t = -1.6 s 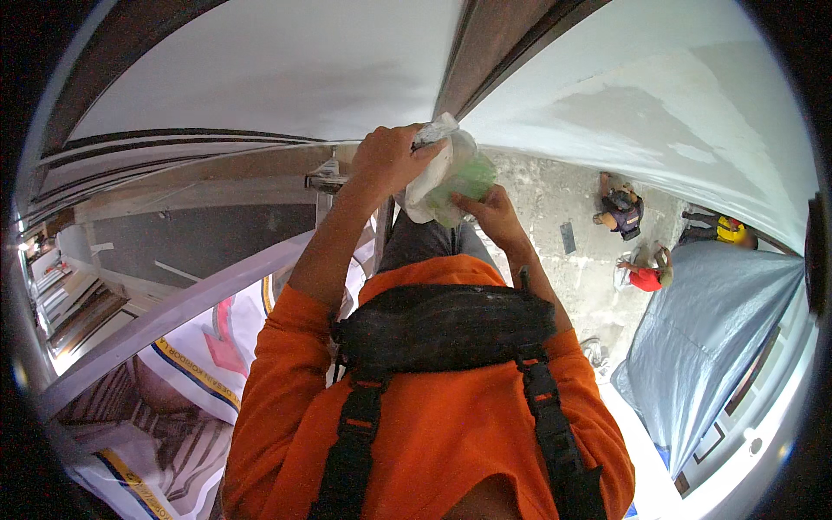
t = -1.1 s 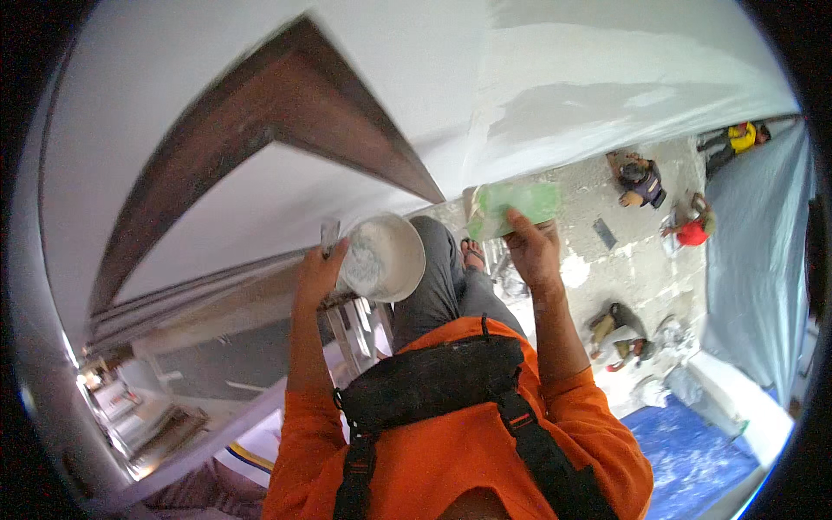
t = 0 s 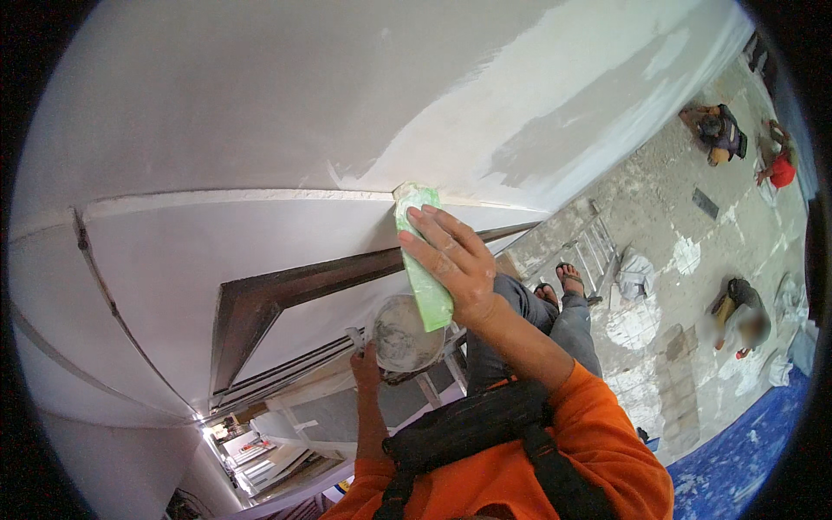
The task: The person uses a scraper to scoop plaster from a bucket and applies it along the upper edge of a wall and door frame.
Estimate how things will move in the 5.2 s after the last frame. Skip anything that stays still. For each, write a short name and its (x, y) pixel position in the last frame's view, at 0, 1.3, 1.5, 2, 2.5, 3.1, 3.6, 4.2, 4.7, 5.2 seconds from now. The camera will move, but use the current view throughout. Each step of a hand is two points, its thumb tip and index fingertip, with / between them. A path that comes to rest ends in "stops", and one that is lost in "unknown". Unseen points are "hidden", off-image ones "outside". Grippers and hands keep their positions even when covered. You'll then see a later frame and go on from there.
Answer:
green plastic scraper: (424, 257) (468, 178) (463, 167) (469, 222) (495, 208) (447, 142) (388, 260) (425, 145) (357, 259) (471, 170)
right hand: (418, 263)/(406, 232) (456, 198)/(458, 200) (448, 190)/(449, 186) (448, 228)/(437, 196) (461, 226)/(451, 207) (420, 173)/(420, 165) (395, 258)/(371, 228) (403, 176)/(403, 171) (367, 259)/(338, 224) (457, 186)/(453, 191)

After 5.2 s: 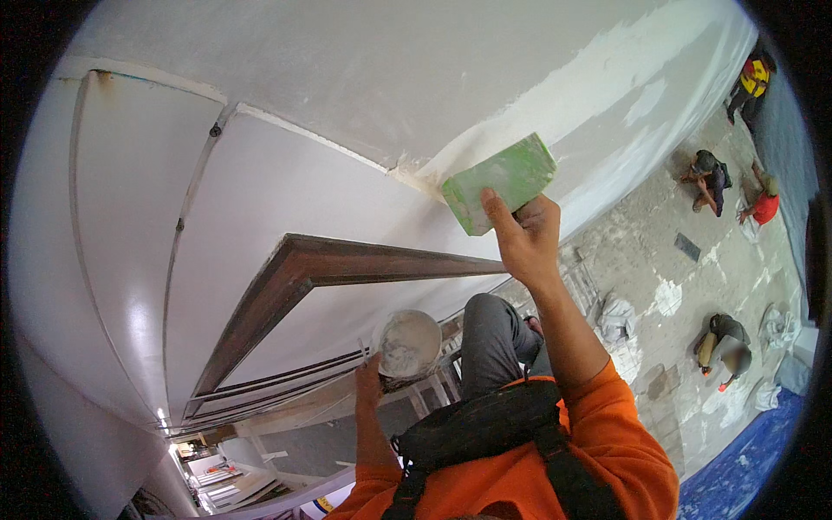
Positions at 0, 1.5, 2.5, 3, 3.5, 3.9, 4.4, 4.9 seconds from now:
green plastic scraper: (499, 182) (460, 153) (491, 177) (524, 82) (465, 200) (474, 199) (491, 223) (520, 235)
right hand: (489, 192)/(483, 198) (445, 173)/(440, 179) (466, 199)/(459, 189) (480, 109)/(477, 102) (476, 203)/(446, 185) (487, 199)/(441, 184) (502, 228)/(467, 210) (520, 241)/(495, 222)

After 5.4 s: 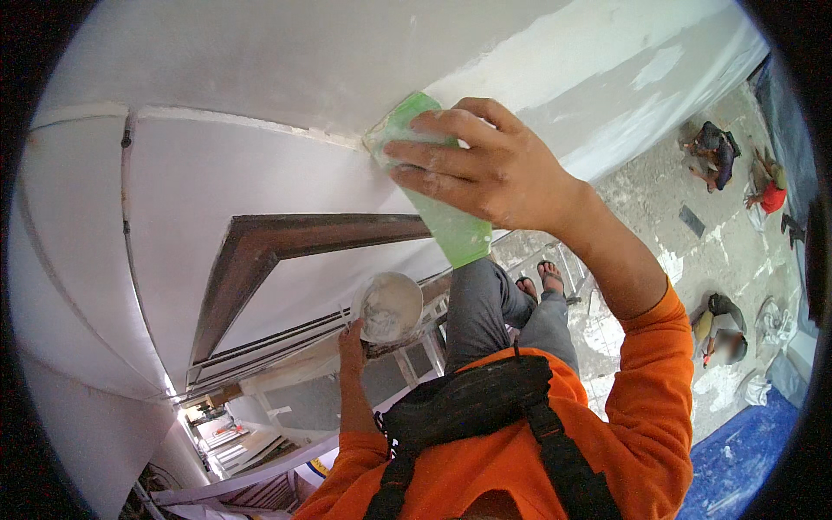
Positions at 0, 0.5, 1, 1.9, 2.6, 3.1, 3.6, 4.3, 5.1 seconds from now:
green plastic scraper: (432, 178) (480, 195) (431, 176) (435, 125) (380, 162) (431, 159) (432, 183) (419, 181) (511, 212)
right hand: (444, 194)/(407, 171) (490, 204)/(465, 186) (400, 181)/(386, 144) (389, 138)/(390, 113) (378, 154)/(335, 136) (411, 165)/(386, 139) (410, 195)/(390, 150) (410, 178)/(378, 144) (491, 221)/(495, 209)

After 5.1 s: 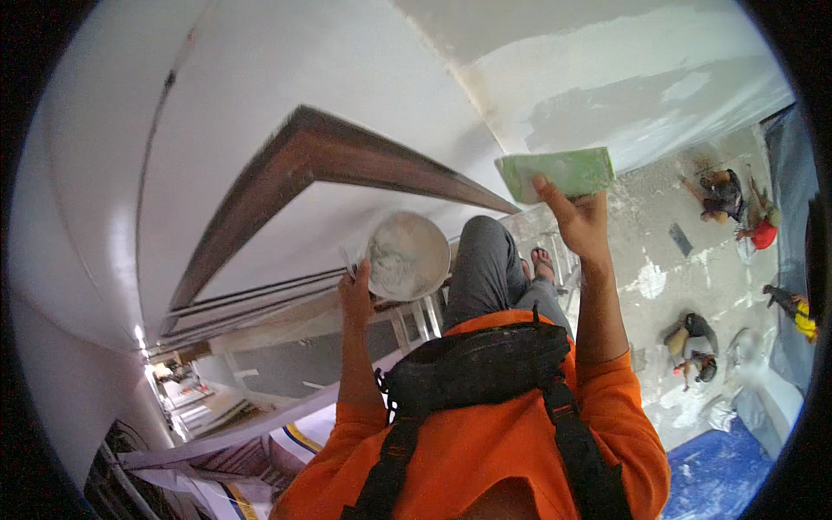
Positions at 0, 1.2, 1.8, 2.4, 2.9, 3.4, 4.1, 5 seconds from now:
green plastic scraper: (555, 174) (488, 246) (490, 247) (513, 238) (502, 229) (490, 224) (493, 230) (574, 91)
small white plaster bucket with handle: (407, 256) (455, 260) (451, 267) (451, 244) (464, 249) (474, 252) (473, 258) (414, 273)
left hand: (365, 262)/(368, 269) (433, 241)/(421, 248) (432, 237)/(422, 241) (452, 273)/(417, 257) (465, 284)/(441, 266) (470, 287)/(452, 274) (464, 290)/(450, 277) (376, 277)/(372, 276)
right hand: (536, 179)/(539, 169) (480, 246)/(478, 237) (490, 256)/(489, 248) (502, 246)/(506, 244) (492, 237)/(496, 237) (479, 234)/(480, 234) (486, 239)/(494, 239) (547, 101)/(555, 85)

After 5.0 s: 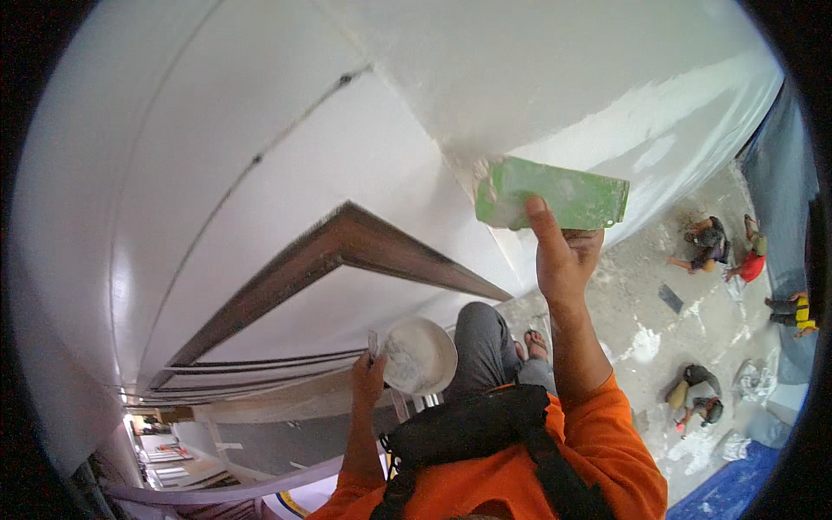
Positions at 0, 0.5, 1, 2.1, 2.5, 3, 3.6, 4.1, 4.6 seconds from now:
green plastic scraper: (551, 195) (492, 200) (471, 209) (513, 184) (469, 196) (496, 174) (524, 171) (474, 195) (498, 171)
small white plaster bucket with handle: (419, 356) (400, 353) stops
left hand: (384, 359)/(379, 358) (370, 364)/(370, 364) stops
right hand: (532, 205)/(538, 191) (476, 207)/(488, 159) (457, 210)/(456, 173) (513, 196)/(495, 170) (457, 191)/(462, 148) (477, 185)/(472, 135) (499, 191)/(490, 157) (453, 200)/(445, 149) (484, 184)/(465, 141)

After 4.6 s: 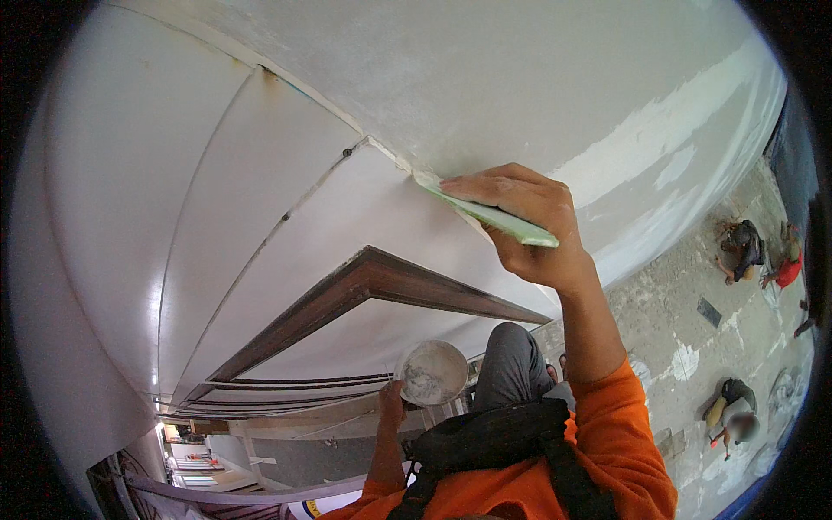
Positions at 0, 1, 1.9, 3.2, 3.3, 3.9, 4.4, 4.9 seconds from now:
green plastic scraper: (490, 214) (458, 176) (462, 208) (431, 221) (420, 222) (475, 173) (466, 192) (501, 244)
small white plaster bucket with handle: (432, 373) (412, 379) (429, 371) stops
right hand: (481, 226)/(455, 191) (453, 187)/(426, 160) (427, 206)/(420, 167) (424, 213)/(403, 179) (422, 210)/(399, 183) (451, 183)/(429, 159) (454, 195)/(422, 164) (497, 250)/(477, 225)

